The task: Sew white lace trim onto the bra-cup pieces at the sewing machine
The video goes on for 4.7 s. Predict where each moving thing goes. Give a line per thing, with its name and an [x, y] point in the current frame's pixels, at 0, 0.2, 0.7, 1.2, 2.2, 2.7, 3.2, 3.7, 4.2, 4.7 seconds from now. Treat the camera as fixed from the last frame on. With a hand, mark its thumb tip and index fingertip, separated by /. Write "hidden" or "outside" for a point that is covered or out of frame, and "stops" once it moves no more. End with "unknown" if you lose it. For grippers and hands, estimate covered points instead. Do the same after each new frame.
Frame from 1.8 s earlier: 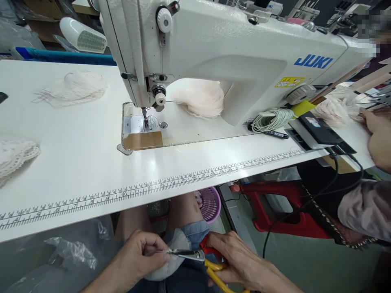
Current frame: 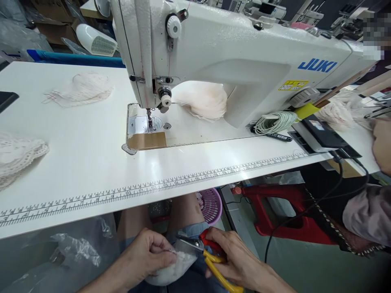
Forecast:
red and yellow handled scissors: [209, 256] [209, 256] [204, 251] [194, 246] [210, 264] [210, 264] [209, 261] [204, 259] [203, 258] [235, 209]
sewn bra-cup piece with lace: [173, 265] [174, 263] [177, 265] [167, 272] [174, 261] [173, 258] [172, 257] [171, 260] stops
left hand: [184, 255]/[172, 261] [185, 255]/[171, 261] [186, 258]/[172, 263] [174, 245]/[160, 267] [178, 261]/[170, 266] [176, 254]/[167, 263] [175, 254]/[166, 259] [179, 255]/[168, 260] [178, 255]/[167, 259] [177, 259]/[173, 251]
right hand: [202, 275]/[206, 246] [205, 279]/[208, 246] [188, 285]/[193, 236] [179, 268]/[187, 245] outside/[208, 258] [205, 291]/[212, 258] [202, 287]/[215, 260] [199, 281]/[210, 256] [196, 283]/[209, 255] [226, 214]/[232, 204]

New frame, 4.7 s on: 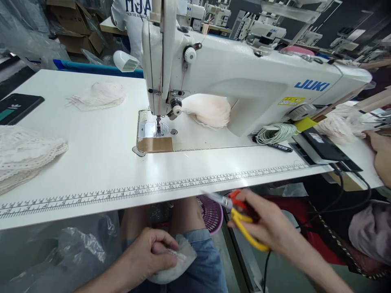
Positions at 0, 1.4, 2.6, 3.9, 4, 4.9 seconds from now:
red and yellow handled scissors: [237, 213] [243, 162] stops
sewn bra-cup piece with lace: [175, 261] [167, 264] [160, 270] [164, 260] [162, 262] [162, 262]
left hand: [180, 260]/[175, 253] [173, 258]/[169, 263] [155, 273]/[156, 275] [164, 271]/[158, 272] [163, 269]/[156, 272] [160, 269]/[158, 271]
right hand: [227, 217]/[234, 209] [172, 259]/[174, 258] [161, 275]/[165, 262] [162, 275]/[168, 259] [162, 273]/[168, 259] [160, 272]/[166, 260]

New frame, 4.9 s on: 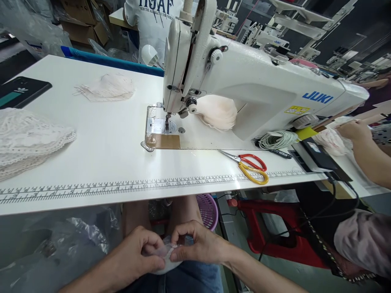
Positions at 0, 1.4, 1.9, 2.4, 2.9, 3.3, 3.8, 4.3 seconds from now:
sewn bra-cup piece with lace: [167, 256] [150, 221] [101, 100] [113, 89] [106, 86] stops
left hand: [165, 263]/[162, 265] [91, 196]/[129, 202] [48, 74]/[63, 72] [88, 62]/[87, 61] [25, 135]/[35, 132] [18, 136]/[31, 126] outside outside
right hand: [168, 265]/[172, 254] [176, 186]/[179, 188] [113, 63]/[116, 74] [126, 69]/[131, 71] [80, 126]/[75, 121] [67, 130]/[64, 135] [39, 114]/[53, 124] [65, 134]/[52, 126]

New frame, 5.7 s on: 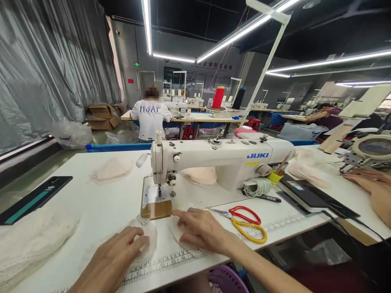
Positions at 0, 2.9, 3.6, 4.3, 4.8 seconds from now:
white lace trim piece: [141, 240] [136, 220] [139, 222] [149, 210] [149, 210]
white lace trim piece: [188, 230] [183, 206] [181, 211] [201, 196] [201, 196]
left hand: [137, 246]/[152, 241] [148, 250]/[155, 235] [141, 232]/[153, 232] unknown
right hand: [179, 240]/[171, 216] [177, 242]/[173, 232] [171, 224]/[170, 227] [236, 208]/[231, 197] [198, 172]/[198, 169]

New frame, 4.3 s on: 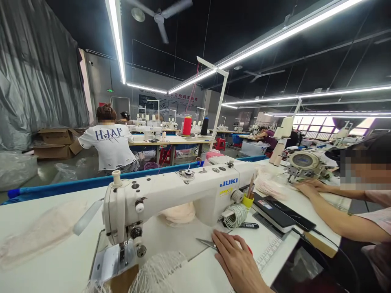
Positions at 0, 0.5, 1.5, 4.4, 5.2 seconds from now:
sheer mesh bra-cup piece: hidden [181, 232] outside hidden [175, 282]
sheer mesh bra-cup piece: hidden hidden hidden [176, 219] [221, 241]
right hand: [216, 254]/[209, 238] [171, 208]/[172, 203] [197, 262]/[196, 268] [171, 209]/[172, 204] [234, 227]/[221, 227]

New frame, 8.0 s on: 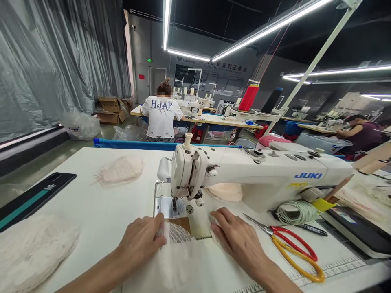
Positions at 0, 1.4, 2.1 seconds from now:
white lace trim piece: [171, 240] [170, 237] [175, 232]
white lace trim piece: [219, 228] [232, 222] [232, 222]
sheer mesh bra-cup piece: [227, 248] [242, 240] [242, 240]
sheer mesh bra-cup piece: [170, 262] [171, 251] [176, 245]
left hand: [159, 234]/[159, 235] [157, 225]/[168, 217] [169, 221]/[173, 228]
right hand: [214, 224]/[210, 220] [180, 228]/[176, 234] [183, 231]/[186, 233]

